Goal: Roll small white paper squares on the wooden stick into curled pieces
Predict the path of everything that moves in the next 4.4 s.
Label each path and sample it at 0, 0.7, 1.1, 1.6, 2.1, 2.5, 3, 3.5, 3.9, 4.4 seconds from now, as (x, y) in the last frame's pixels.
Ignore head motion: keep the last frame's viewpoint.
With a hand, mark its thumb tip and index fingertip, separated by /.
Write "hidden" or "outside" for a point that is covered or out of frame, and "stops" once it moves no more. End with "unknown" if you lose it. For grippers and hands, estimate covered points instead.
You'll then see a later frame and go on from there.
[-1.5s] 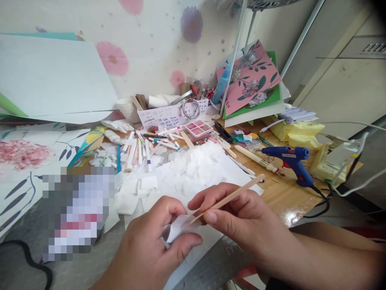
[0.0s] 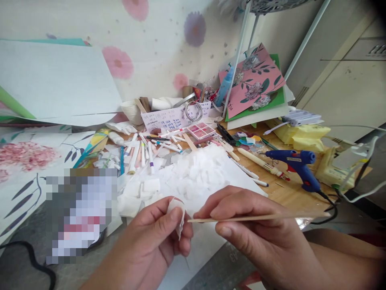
wooden craft stick: (259, 217) (260, 232) (261, 218) (255, 231) (257, 211) (242, 168) (248, 186) (239, 200) (244, 206) (248, 212)
layered white paper square: (177, 215) (179, 217) (184, 219) (192, 223) (189, 209) (184, 211) (180, 224) (178, 221) (175, 226) (176, 226)
thin white tissue layer: hidden hidden hidden hidden (206, 214) (208, 180) hidden hidden hidden hidden
left hand: (187, 207)/(184, 218) (188, 205)/(185, 220) (172, 204)/(164, 200) (187, 225)/(187, 232) (183, 216)/(184, 227) (180, 206)/(179, 216) (182, 218)/(168, 233) (189, 215)/(181, 196) (186, 217)/(180, 229) (188, 219)/(181, 232)
right hand: (213, 229)/(209, 231) (206, 234)/(201, 247) (215, 221)/(209, 228) (212, 236)/(206, 244) (217, 214)/(213, 219) (221, 172)/(218, 177) (214, 197)/(215, 198) (212, 214)/(212, 212) (219, 224)/(215, 220) (219, 238)/(218, 228)

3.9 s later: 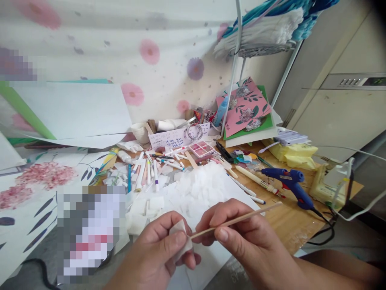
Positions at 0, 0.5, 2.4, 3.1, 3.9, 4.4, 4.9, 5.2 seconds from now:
wooden craft stick: (236, 220) (240, 225) (243, 228) (244, 230) (245, 229) (243, 229) (240, 227) (240, 227)
layered white paper square: (182, 240) (183, 240) (184, 247) (184, 248) (186, 248) (189, 242) stops
left hand: (191, 231)/(186, 243) (193, 233)/(186, 246) (192, 231)/(189, 245) (194, 231)/(193, 243) (196, 232)/(195, 240) (194, 230)/(190, 246) (193, 229)/(186, 250) (194, 230)/(188, 250)
right hand: (217, 234)/(215, 232) (218, 247)/(216, 239) (216, 249)/(214, 248) (214, 246)/(214, 254) (214, 245)/(216, 257) (213, 244)/(212, 248) stops

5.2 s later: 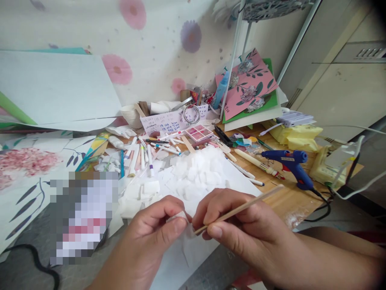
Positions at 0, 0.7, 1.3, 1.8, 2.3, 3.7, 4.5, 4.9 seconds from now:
wooden craft stick: (239, 209) (237, 208) (241, 166) (237, 152) (258, 169) (242, 183) (257, 211) (259, 214)
layered white paper square: (183, 226) (187, 230) (178, 202) (201, 160) hidden hidden hidden hidden
layered white paper square: hidden hidden (194, 249) (194, 249) hidden (184, 222) (190, 229) (190, 233)
thin white tissue layer: hidden hidden (209, 190) (217, 161) hidden hidden hidden hidden
left hand: (188, 213)/(181, 234) (189, 228)/(186, 230) (171, 196)/(169, 207) (199, 164)/(199, 171) (191, 236)/(201, 221) (194, 219)/(191, 219) (205, 235)/(196, 244) (201, 243)/(196, 246)
right hand: (206, 226)/(207, 234) (207, 223)/(204, 230) (219, 175)/(223, 181) (221, 158)/(221, 160) (237, 175)/(237, 180) (225, 197)/(222, 197) (216, 236)/(210, 233) (218, 238)/(213, 237)

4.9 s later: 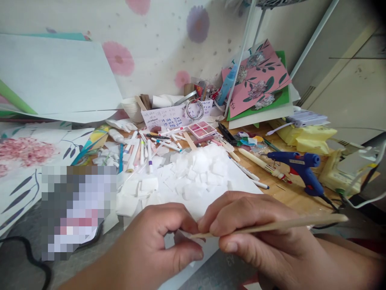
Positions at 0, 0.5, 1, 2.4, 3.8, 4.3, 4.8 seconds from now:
wooden craft stick: (268, 227) (263, 216) (260, 222) (262, 211) (248, 150) (284, 165) (254, 178)
layered white paper square: (186, 238) (189, 246) (190, 244) (191, 229) (183, 173) hidden hidden
left hand: (199, 248)/(193, 251) (203, 236)/(199, 256) (206, 241)/(198, 258) (189, 222)/(177, 225) (186, 175)/(184, 181) (173, 210)/(178, 198) (172, 224)/(167, 232)
right hand: (218, 251)/(213, 251) (219, 238)/(215, 241) (221, 242)/(220, 247) (219, 227)/(217, 231) (231, 155)/(228, 159) (254, 170)/(252, 174) (229, 187)/(228, 195)

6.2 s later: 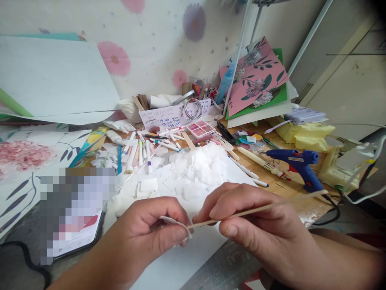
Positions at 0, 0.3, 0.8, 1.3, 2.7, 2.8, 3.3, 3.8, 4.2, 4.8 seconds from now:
wooden craft stick: (258, 209) (257, 211) (259, 216) (267, 223) (256, 210) (257, 209) (255, 223) (257, 216) (251, 208) (251, 203)
layered white paper square: (178, 227) (179, 231) (181, 234) (180, 236) (184, 228) (184, 229) (188, 240) (193, 222) stops
left hand: (190, 229)/(184, 242) (192, 233)/(185, 249) (192, 238)/(184, 254) (194, 241)/(190, 252) (188, 220)/(186, 215) (178, 211)/(175, 216) (190, 235)/(183, 250) (186, 228)/(184, 243) (187, 227)/(184, 241) (186, 225)/(184, 239)
right hand: (217, 230)/(214, 233) (217, 233)/(214, 235) (218, 240)/(217, 248) (220, 250)/(216, 250) (217, 229)/(216, 244) (218, 227)/(215, 242) (211, 237)/(205, 244) (214, 232)/(206, 237) (213, 223)/(214, 231) (216, 219)/(214, 227)

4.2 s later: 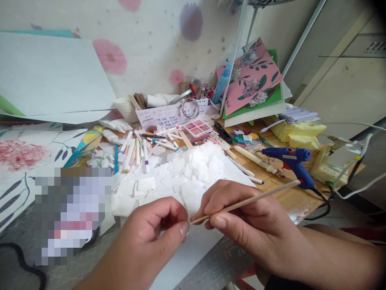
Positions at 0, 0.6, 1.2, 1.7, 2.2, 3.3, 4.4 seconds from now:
wooden craft stick: (245, 202) (245, 198) (242, 201) (240, 193) (245, 185) (242, 176) (240, 193)
layered white paper square: (188, 216) (189, 218) (190, 219) (190, 220) (194, 213) (192, 200) (174, 207)
left hand: (184, 224)/(181, 237) (183, 222)/(181, 235) (185, 224)/(185, 238) (186, 222)/(179, 234) (179, 212)/(174, 220) (180, 198)/(180, 179) (182, 203)/(180, 215)
right hand: (209, 218)/(210, 225) (212, 214)/(210, 222) (208, 217)/(205, 225) (212, 209)/(211, 219) (222, 197)/(222, 204) (223, 187)/(222, 194) (207, 211)/(210, 217)

